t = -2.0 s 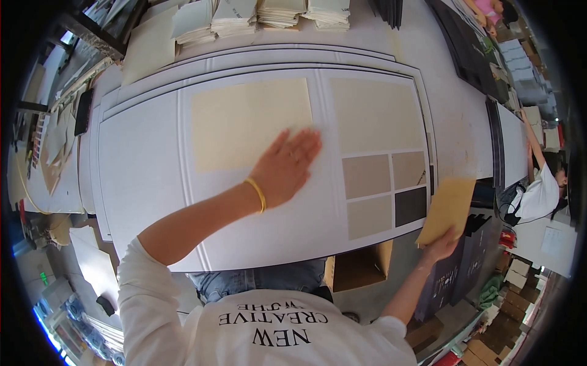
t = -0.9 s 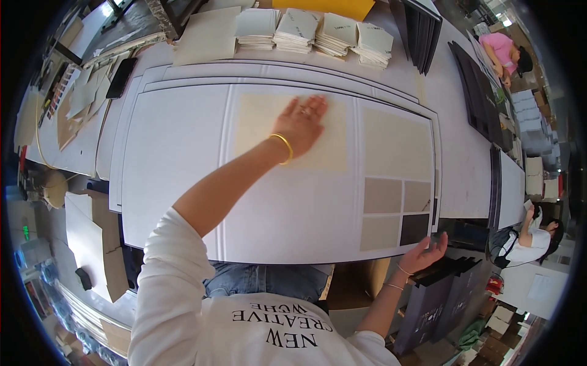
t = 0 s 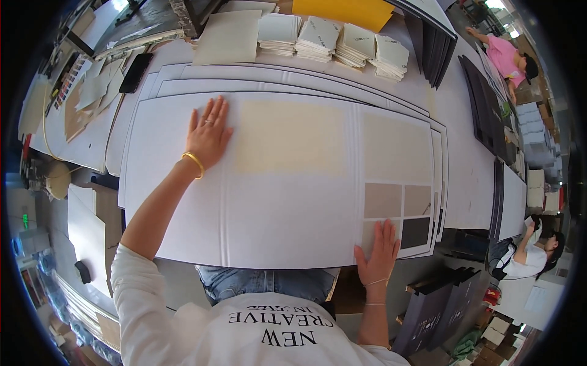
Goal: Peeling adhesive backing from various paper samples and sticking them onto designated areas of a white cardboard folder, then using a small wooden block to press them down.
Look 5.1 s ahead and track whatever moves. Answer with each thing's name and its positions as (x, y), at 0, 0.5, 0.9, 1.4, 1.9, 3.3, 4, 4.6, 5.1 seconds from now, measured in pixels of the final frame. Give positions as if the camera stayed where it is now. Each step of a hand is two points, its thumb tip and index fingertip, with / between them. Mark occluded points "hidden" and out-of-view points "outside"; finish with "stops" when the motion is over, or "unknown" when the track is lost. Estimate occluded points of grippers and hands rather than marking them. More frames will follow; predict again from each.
white cardboard folder: (286, 178) (316, 176) stops
plain white paper sample: (278, 27) (278, 27) (278, 27) (278, 28) (263, 6) (343, 223) (336, 225) (307, 239) (302, 229)

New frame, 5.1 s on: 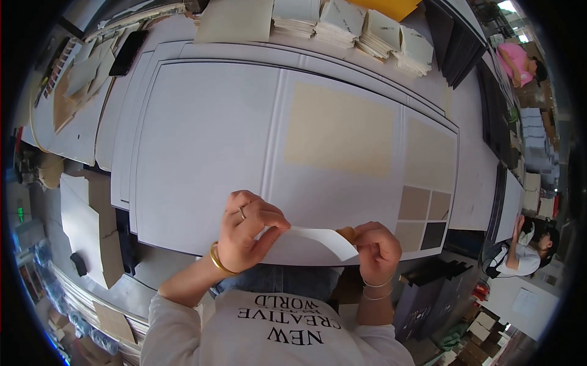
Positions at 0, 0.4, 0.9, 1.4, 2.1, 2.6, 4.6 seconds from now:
plain white paper sample: (325, 240) (318, 204) (310, 194) (308, 192) (310, 191) stops
small tan backing paper: (346, 235) (350, 210) (344, 207) (346, 207) (347, 209) (345, 210) hidden
left hand: (280, 227)/(283, 225) (273, 224)/(264, 186) (277, 245)/(289, 218) (279, 245)/(286, 215) (282, 245)/(290, 214) (297, 237)/(306, 205) (327, 58)/(340, 43)
right hand: (356, 240)/(363, 237) (350, 204)/(354, 206) (339, 188)/(346, 194) (340, 188)/(346, 193) (339, 189)/(346, 194) (337, 187)/(344, 191) (357, 258)/(355, 258)

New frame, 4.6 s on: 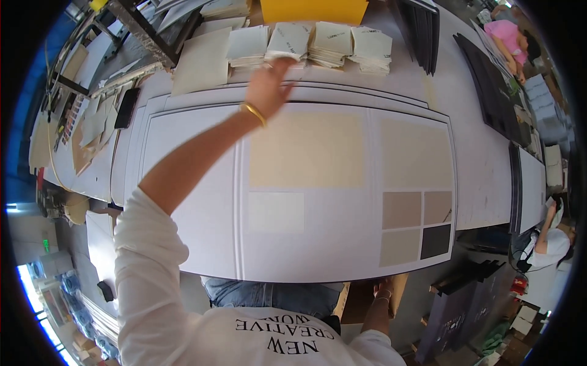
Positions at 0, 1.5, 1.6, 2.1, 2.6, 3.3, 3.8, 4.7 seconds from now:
white paper sample with printed text: (289, 39) (314, 255) (316, 246) (320, 246) (317, 253) (317, 252) (290, 307) (351, 214)
small tan backing paper: hidden hidden hidden hidden hidden hidden (321, 287) (372, 238)
left hand: (290, 82)/(295, 63) (292, 245)/(299, 235) (293, 241)/(299, 228) (297, 253)/(309, 235) (298, 257)/(312, 243) (300, 260)/(313, 250) (308, 279)/(302, 276) (299, 261)/(308, 235)
right hand: (387, 277)/(386, 279) (325, 250)/(340, 245) (323, 245)/(331, 245) (307, 249)/(313, 248) (303, 256)/(315, 254) (310, 260)/(318, 258) (312, 286)/(317, 271) (376, 206)/(378, 204)

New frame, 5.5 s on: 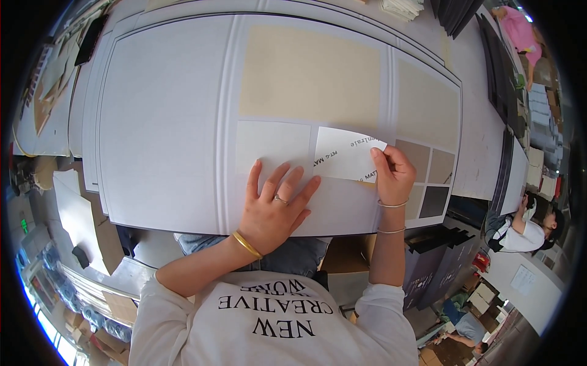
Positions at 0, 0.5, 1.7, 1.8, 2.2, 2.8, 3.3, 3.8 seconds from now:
off-white paper sample with tan back: outside outside outside outside outside outside outside (352, 66)
small tan backing paper: (369, 184) (369, 184) (418, 177) (416, 178) (420, 171) (379, 230) hidden hidden
left hand: (302, 210)/(318, 181) (303, 210)/(317, 179) (336, 198)/(344, 155) (341, 197)/(350, 155) (364, 217)/(379, 181) outside outside (305, 60)/(323, 56)
right hand: (373, 149)/(375, 148) (372, 147)/(375, 146) (424, 170)/(430, 172) (423, 172)/(429, 174) (428, 169)/(431, 171) (384, 231)/(383, 232) (386, 231)/(384, 230) (429, 217)/(448, 213)

